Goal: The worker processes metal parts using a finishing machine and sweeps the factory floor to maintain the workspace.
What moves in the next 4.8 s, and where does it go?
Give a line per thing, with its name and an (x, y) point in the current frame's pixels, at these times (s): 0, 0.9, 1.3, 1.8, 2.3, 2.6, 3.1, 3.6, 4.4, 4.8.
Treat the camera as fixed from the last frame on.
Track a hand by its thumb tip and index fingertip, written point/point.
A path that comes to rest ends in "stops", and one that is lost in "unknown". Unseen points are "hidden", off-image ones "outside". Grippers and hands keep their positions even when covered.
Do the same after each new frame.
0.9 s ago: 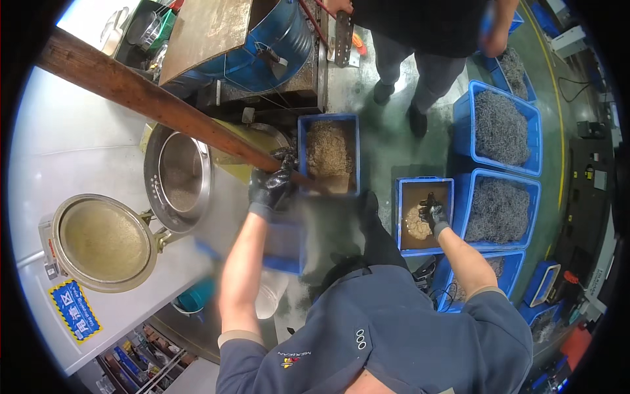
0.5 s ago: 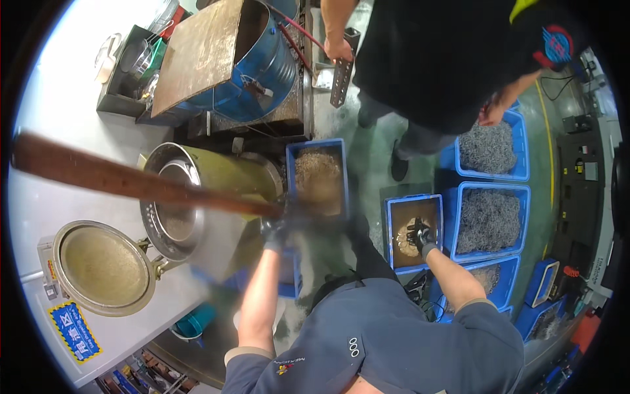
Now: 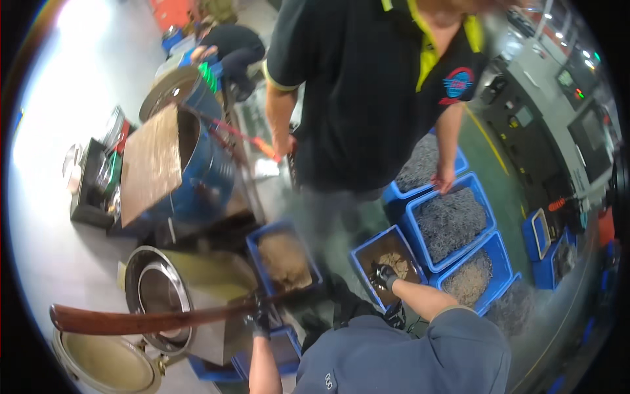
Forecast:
long wooden-handled shovel: (202, 317) (204, 296) (207, 303) (201, 336) (200, 323) (199, 316) (187, 323) (173, 357) (164, 367) (172, 371)
left hand: (265, 300)/(257, 291) (253, 293)/(255, 290) (263, 297)/(259, 293) (253, 308)/(254, 304) (249, 300)/(248, 295) (252, 299)/(247, 292) (207, 316)/(199, 310) (144, 349)/(134, 337) (147, 351)/(135, 339) (153, 356)/(139, 343)
right hand: (376, 265)/(372, 266) (390, 355)/(396, 349) (413, 341)/(417, 336) (415, 319)/(418, 315) (405, 328)/(411, 323) (407, 329)/(411, 322) (411, 299)/(415, 292) (414, 294)/(413, 290) (393, 345)/(397, 339) (349, 336)/(344, 331)

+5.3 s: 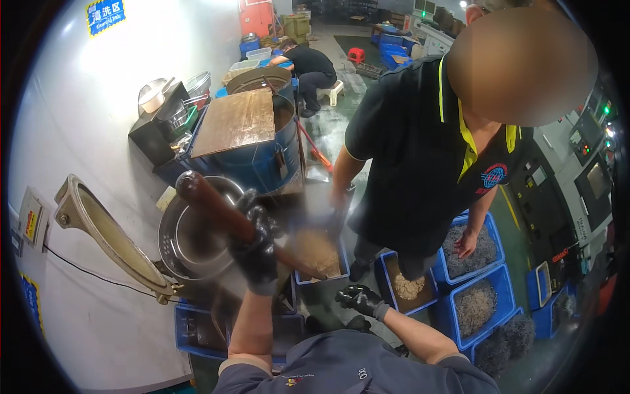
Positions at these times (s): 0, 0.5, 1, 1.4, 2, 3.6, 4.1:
long wooden-handled shovel: (262, 244) (263, 247) (264, 245) (253, 248) (242, 260) (265, 252) (289, 261)
left hand: (260, 217)/(248, 199) (266, 237)/(247, 220) (265, 239)/(251, 224) (249, 230)/(237, 211) (241, 215)/(238, 202) (252, 217)/(230, 220) (285, 241)/(273, 237)
right hand: (342, 298)/(339, 298) (302, 295)/(306, 295) (305, 282)/(304, 278) (301, 267)/(294, 278) (314, 279)/(315, 277) (290, 264)/(288, 270) (314, 276)/(306, 275)

